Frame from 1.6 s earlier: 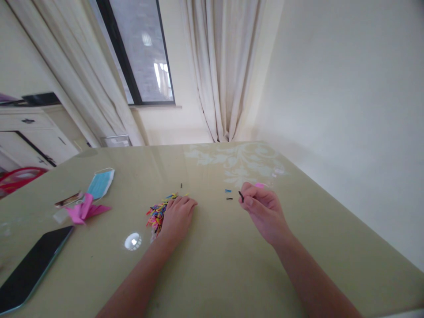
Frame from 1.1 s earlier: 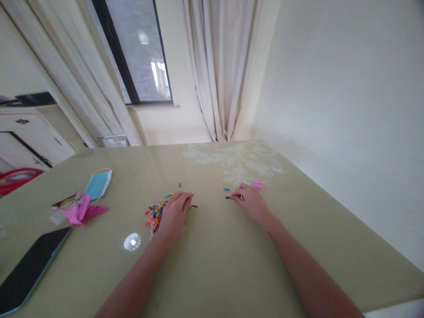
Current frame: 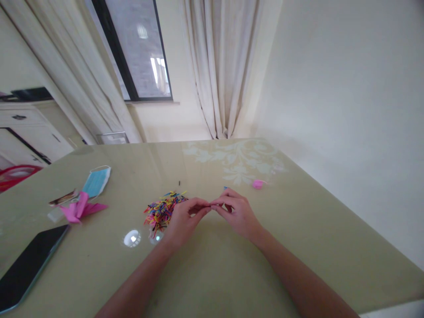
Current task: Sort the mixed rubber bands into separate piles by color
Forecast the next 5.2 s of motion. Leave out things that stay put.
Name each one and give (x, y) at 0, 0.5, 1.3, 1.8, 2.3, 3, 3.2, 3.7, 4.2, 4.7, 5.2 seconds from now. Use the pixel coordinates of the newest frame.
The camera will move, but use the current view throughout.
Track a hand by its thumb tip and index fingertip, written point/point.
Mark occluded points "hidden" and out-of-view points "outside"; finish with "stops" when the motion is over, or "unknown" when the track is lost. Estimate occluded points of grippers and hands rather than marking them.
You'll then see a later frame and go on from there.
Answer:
black rubber band: (211, 205) (218, 200) (231, 206) (226, 195) (227, 197) hidden hidden hidden hidden hidden hidden
black rubber band: hidden hidden hidden (194, 202) (199, 195) (216, 201) (226, 202) (230, 192) (229, 197) (228, 196) hidden
left hand: (210, 208)/(211, 207) (201, 200)/(205, 200) (195, 205)/(197, 207) (193, 197)/(195, 199) (198, 195)/(198, 194) (200, 196)/(202, 198) (196, 201)/(196, 204) (193, 205)/(194, 207) (193, 204)/(194, 207) stops
right hand: (211, 205)/(209, 205) (222, 199)/(221, 202) (234, 199)/(233, 203) (228, 192)/(228, 195) (229, 192)/(228, 194) (220, 202)/(221, 207) (232, 201)/(232, 207) (236, 195)/(237, 200) (233, 195)/(231, 198) (227, 198)/(227, 193) (229, 196)/(225, 193)

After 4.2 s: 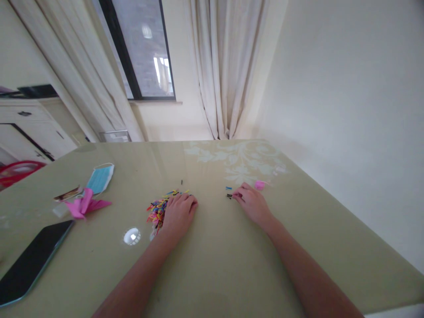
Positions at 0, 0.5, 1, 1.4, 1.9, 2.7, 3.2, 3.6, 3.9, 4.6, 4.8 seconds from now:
yellow rubber band: hidden hidden hidden (207, 203) (214, 209) (242, 212) (233, 202) (232, 207) stops
yellow rubber band: hidden hidden hidden hidden hidden hidden hidden hidden (202, 194) (215, 206) (230, 201)
left hand: (195, 204)/(195, 206) (195, 203)/(195, 207) (193, 201)/(195, 204) (205, 198)/(205, 200) (212, 204)/(210, 203) (196, 205)/(198, 205) (192, 200)/(197, 200) (196, 192)/(195, 190) (201, 195)/(197, 190) (213, 205)/(210, 201) (206, 200)/(206, 201)
right hand: (234, 195)/(232, 199) (228, 198)/(229, 193) (230, 196)/(227, 193) (214, 203)/(212, 197) (214, 205)/(212, 205) (244, 209)/(245, 208) (234, 201)/(236, 203) (236, 204)/(234, 206) (236, 206)/(236, 207) (218, 205)/(217, 209) (230, 207)/(225, 213)

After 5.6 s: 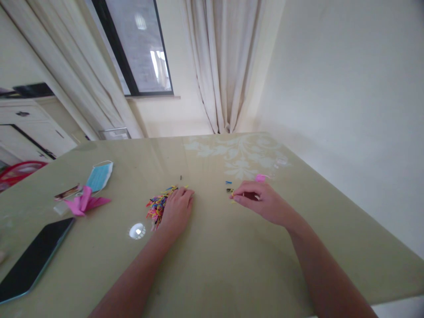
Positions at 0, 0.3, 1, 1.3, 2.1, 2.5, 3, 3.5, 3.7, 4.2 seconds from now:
blue rubber band: hidden hidden (195, 191) (212, 195) (241, 194) (238, 174) (228, 181) (229, 182) (229, 182) hidden
left hand: (191, 197)/(195, 195) (191, 197)/(195, 197) (193, 190)/(195, 185) (206, 196)/(205, 186) (194, 198)/(196, 198) (192, 196)/(196, 194) (191, 195)/(197, 191) (192, 193)/(198, 191) (192, 193)/(197, 192) (192, 188)/(195, 189)
right hand: (235, 198)/(233, 202) (242, 198)/(241, 207) (240, 200)/(239, 203) (218, 204)/(217, 192) (245, 189)/(241, 196) (241, 177)/(239, 178) (232, 180)/(230, 181) (233, 180)/(230, 180) (235, 178)/(231, 178) (225, 186)/(221, 187)

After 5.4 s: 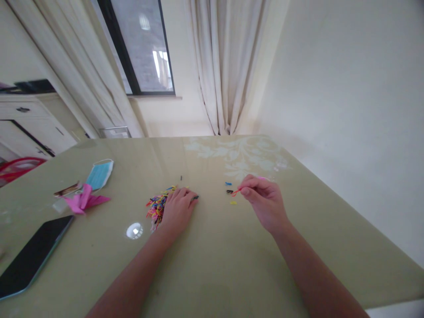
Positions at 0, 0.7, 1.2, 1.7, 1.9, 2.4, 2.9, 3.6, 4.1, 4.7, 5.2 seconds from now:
orange rubber band: (237, 191) (241, 178) (243, 186) stops
blue rubber band: (196, 197) (196, 194) (198, 191) (210, 200) (213, 200) (212, 200) (218, 196) (232, 179) (228, 183) (228, 183) hidden
left hand: (195, 199)/(196, 197) (194, 196)/(195, 198) (196, 193)/(199, 193) (209, 200)/(208, 200) (210, 201)/(209, 201) (209, 200)/(209, 201) (204, 199)/(205, 200) (194, 200)/(195, 201) (196, 198)/(198, 200) (207, 200)/(209, 197) (210, 202)/(211, 199)
right hand: (240, 189)/(239, 191) (246, 179)/(245, 179) (247, 185)/(244, 187) (215, 201)/(216, 197) (213, 201)/(213, 203) (214, 202)/(214, 203) (223, 196)/(222, 199) (236, 179)/(235, 182) (232, 183)/(230, 185) (209, 203)/(210, 201) (212, 202)/(210, 201)

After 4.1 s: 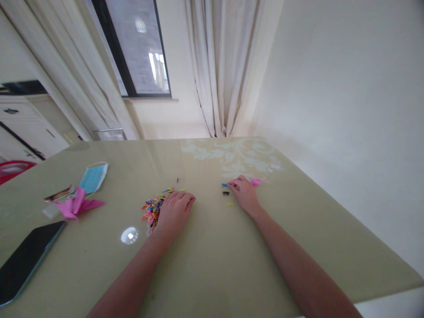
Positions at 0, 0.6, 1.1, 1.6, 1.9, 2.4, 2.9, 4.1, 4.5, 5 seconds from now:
black rubber band: hidden (205, 201) (207, 202) (225, 197) (226, 184) (225, 192) (225, 193) hidden hidden hidden
left hand: (193, 200)/(194, 202) (203, 202)/(205, 198) (206, 204)/(207, 201) (188, 200)/(188, 198) (186, 200)/(187, 202) (185, 200)/(184, 203) (189, 191)/(189, 194) (186, 200)/(186, 197) (184, 199)/(184, 201) (182, 198)/(183, 202)
right hand: (229, 184)/(227, 186) (206, 205)/(207, 202) (208, 203)/(206, 203) (228, 194)/(226, 198) (231, 184)/(230, 186) (227, 189)/(225, 190) (229, 191)/(227, 191) (230, 195)/(228, 198) (234, 192)/(231, 192) (227, 187)/(227, 190)

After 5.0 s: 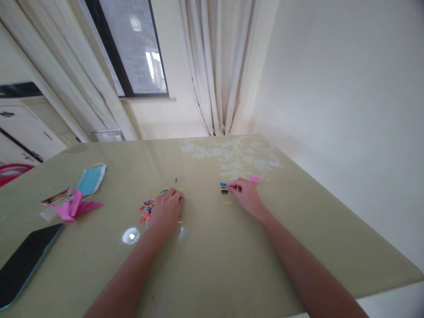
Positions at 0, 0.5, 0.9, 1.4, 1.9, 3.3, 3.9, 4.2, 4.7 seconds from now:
pink rubber band: hidden hidden hidden (186, 194) (203, 202) (217, 201) (244, 197) (242, 202) (241, 202)
left hand: (181, 198)/(182, 202) (180, 198)/(183, 202) (183, 193)/(185, 196) (187, 187)/(186, 192) (203, 199)/(202, 197) (195, 196)/(195, 197) (180, 199)/(181, 201) (181, 198)/(182, 196) (180, 196)/(181, 199)
right hand: (226, 186)/(227, 189) (228, 190)/(226, 191) (231, 181)/(231, 184) (230, 183)/(229, 185) (207, 203)/(206, 199) (218, 199)/(217, 198) (241, 195)/(243, 198) (243, 200)/(243, 202) (243, 198)/(244, 197)

